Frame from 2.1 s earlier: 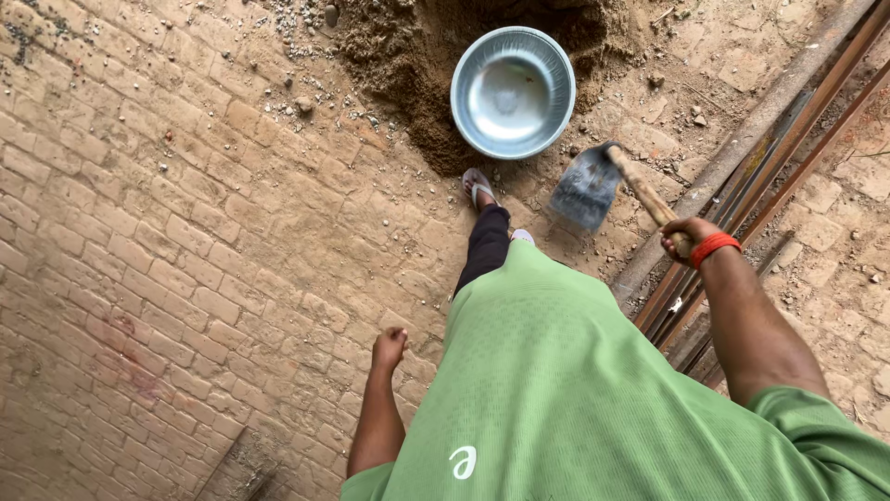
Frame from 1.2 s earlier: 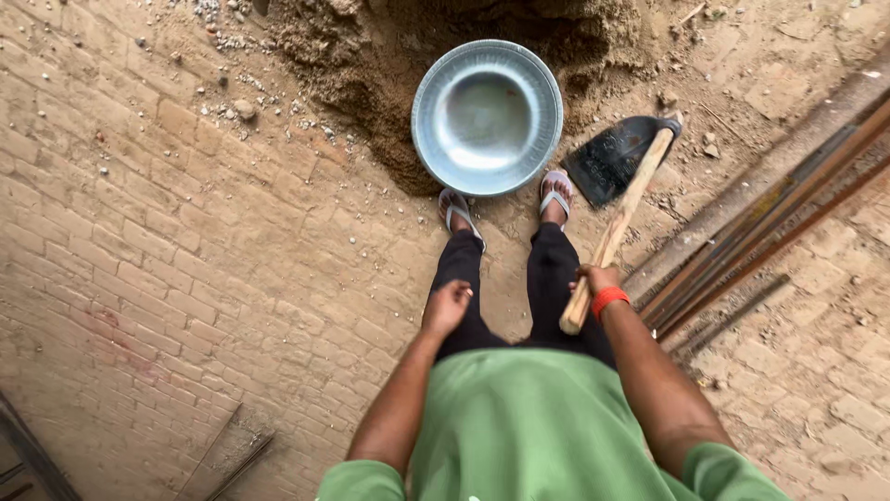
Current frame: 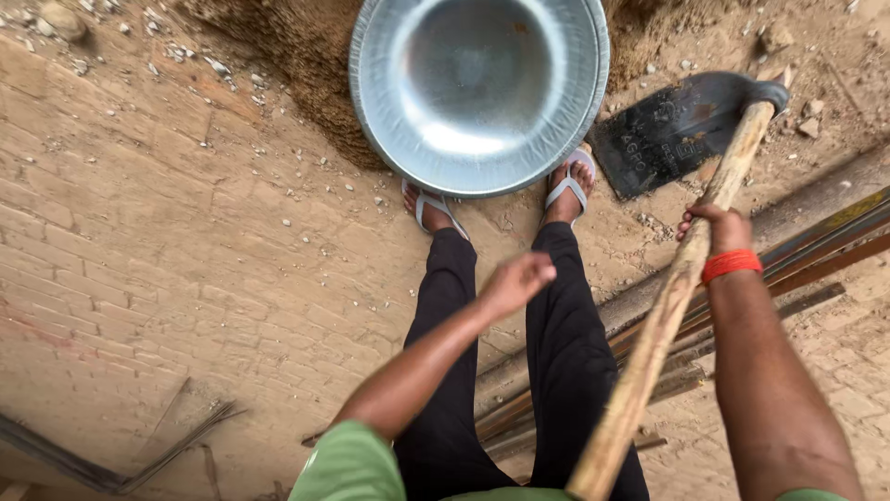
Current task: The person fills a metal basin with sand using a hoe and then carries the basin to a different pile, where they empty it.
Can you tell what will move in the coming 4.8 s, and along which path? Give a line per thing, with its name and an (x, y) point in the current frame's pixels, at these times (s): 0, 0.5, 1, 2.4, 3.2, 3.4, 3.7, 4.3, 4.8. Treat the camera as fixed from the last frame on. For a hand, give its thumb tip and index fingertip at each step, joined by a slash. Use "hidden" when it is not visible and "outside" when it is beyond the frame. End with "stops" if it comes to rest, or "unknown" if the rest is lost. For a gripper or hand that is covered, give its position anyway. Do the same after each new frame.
wooden-handled hoe: (702, 230) (743, 200) (657, 164) (558, 110) (714, 209) (757, 75) (679, 44) (597, 127) (875, 47)
left hand: (548, 273)/(545, 259) (466, 368)/(441, 328) (438, 383)/(412, 364) (470, 303)/(457, 289) (405, 345)/(388, 328) (415, 300)/(388, 292) (402, 314)/(389, 323) (366, 419)/(347, 407) (480, 262)/(466, 254)
right hand: (689, 208)/(689, 207) (793, 132)/(830, 111) outside outside (794, 110)/(802, 127) outside outside (514, 193)/(514, 195) outside

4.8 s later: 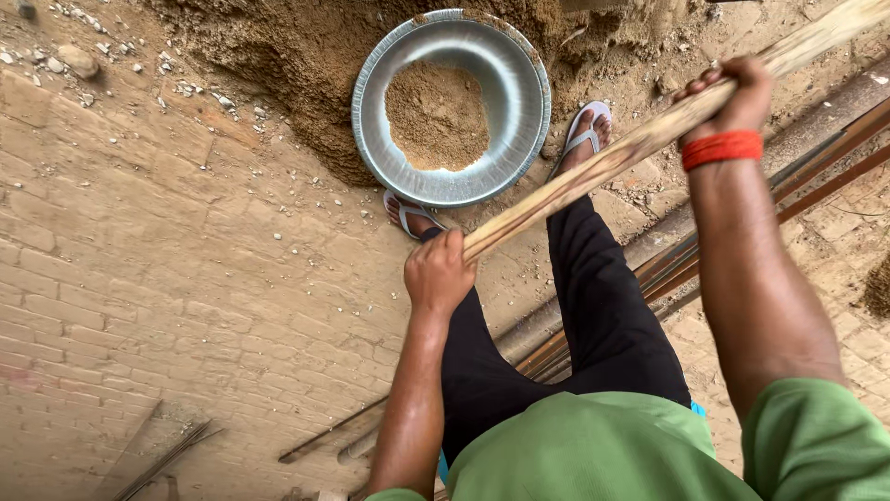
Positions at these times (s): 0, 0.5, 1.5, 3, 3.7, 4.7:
wooden-handled hoe: (681, 117) (559, 118) (653, 132) (629, 137) (570, 134) (594, 173)
left hand: (464, 254)/(454, 248) (417, 285)/(404, 274) (451, 270)/(443, 259) (426, 295)/(414, 271) (423, 286)/(415, 283) (407, 384)/(392, 372)
right hand: (717, 63)/(718, 76) (583, 53)/(589, 57) (687, 84)/(691, 97) (644, 102)/(648, 113) (595, 75)/(597, 83) (551, 194)/(554, 192)

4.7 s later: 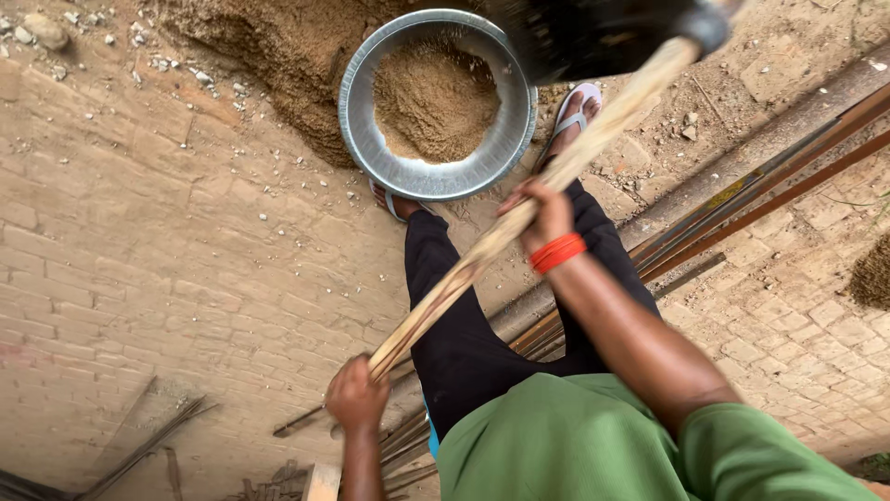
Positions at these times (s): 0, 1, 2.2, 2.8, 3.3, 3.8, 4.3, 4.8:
wooden-handled hoe: (570, 163) (580, 146) (532, 130) (561, 177) (497, 210) (612, 216) (595, 231) (575, 163)
left hand: (382, 369)/(367, 358) (419, 327)/(406, 311) (409, 285)/(395, 270) (391, 353)/(374, 335) (286, 369)/(272, 359) (527, 367)/(520, 340) (543, 333)/(536, 304) (355, 117)/(331, 80)
right hand: (525, 184)/(528, 182) (593, 99)/(595, 107) (570, 48)/(571, 54) (580, 120)/(585, 125) (456, 216)/(458, 220) (606, 209)/(604, 212) (613, 235)/(595, 226) (493, 210)/(498, 198)

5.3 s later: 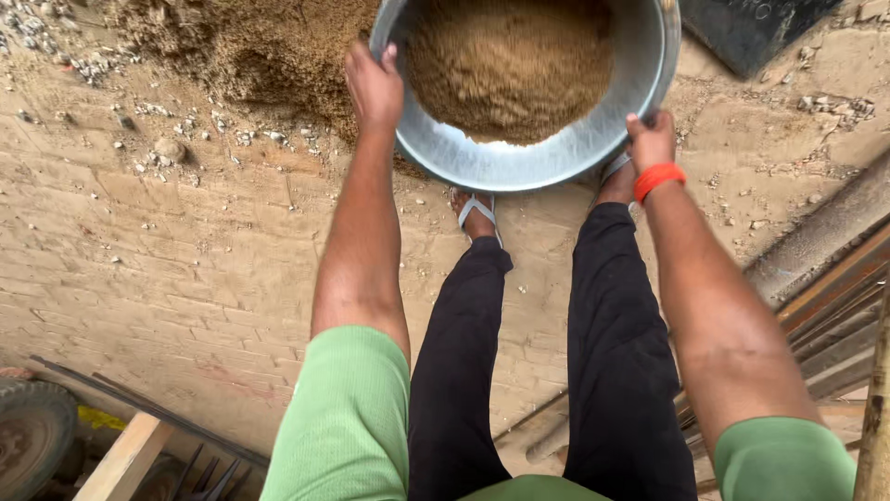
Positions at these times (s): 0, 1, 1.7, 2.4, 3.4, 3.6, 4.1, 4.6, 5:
metal basin: (523, 72) (619, 349) outside hidden hidden hidden hidden hidden hidden
left hand: (390, 41)/(353, 29) (521, 289)/(503, 282) unknown
right hand: (636, 109)/(644, 110) (767, 396)/(747, 392) outside unknown

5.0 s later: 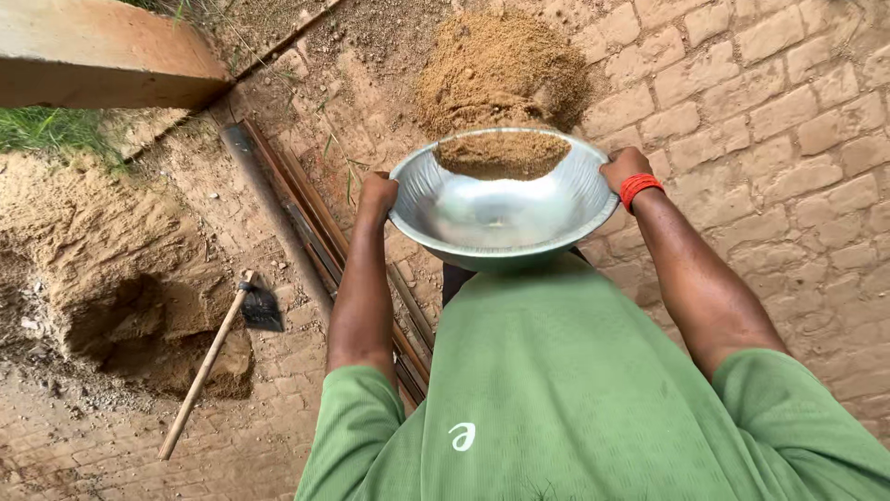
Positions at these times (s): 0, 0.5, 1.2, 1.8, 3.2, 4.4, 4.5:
metal basin: (502, 199) (516, 188) (524, 223) (437, 268) (354, 249) (342, 379) (359, 378)
left hand: (394, 187)/(395, 185) (407, 188)/(410, 177) (429, 217)/(429, 212) (379, 304)/(370, 289) (261, 457)/(265, 455) (174, 434)/(172, 436) (169, 429)/(167, 431)
right hand: (605, 171)/(611, 166) (619, 159)/(625, 156) (618, 201)/(623, 193) (484, 270)/(490, 256) (360, 266)/(367, 251) (344, 408)/(356, 406) (361, 409)/(372, 406)

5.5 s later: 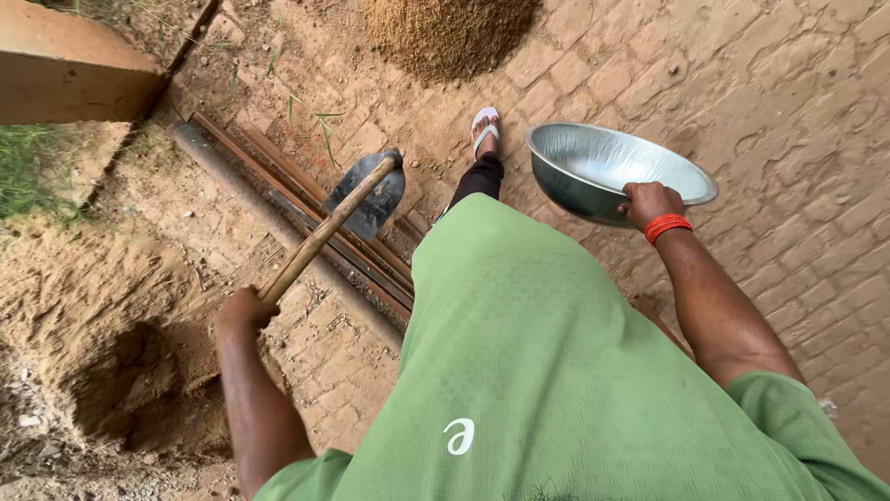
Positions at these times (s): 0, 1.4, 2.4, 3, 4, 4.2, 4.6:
metal basin: (617, 171) outside outside outside stops
wooden-handled hoe: (338, 218) (442, 108) (451, 131) (462, 150) outside outside outside
left hand: (271, 311)/(265, 310) (473, 143)/(461, 162) (498, 180)/(478, 194) (508, 165)/(486, 175) (505, 53)/(483, 39) (497, 18)/(476, 4) outside
right hand: (622, 204)/(629, 202) outside (622, 32)/(620, 19) (457, 145)/(457, 152) outside outside outside

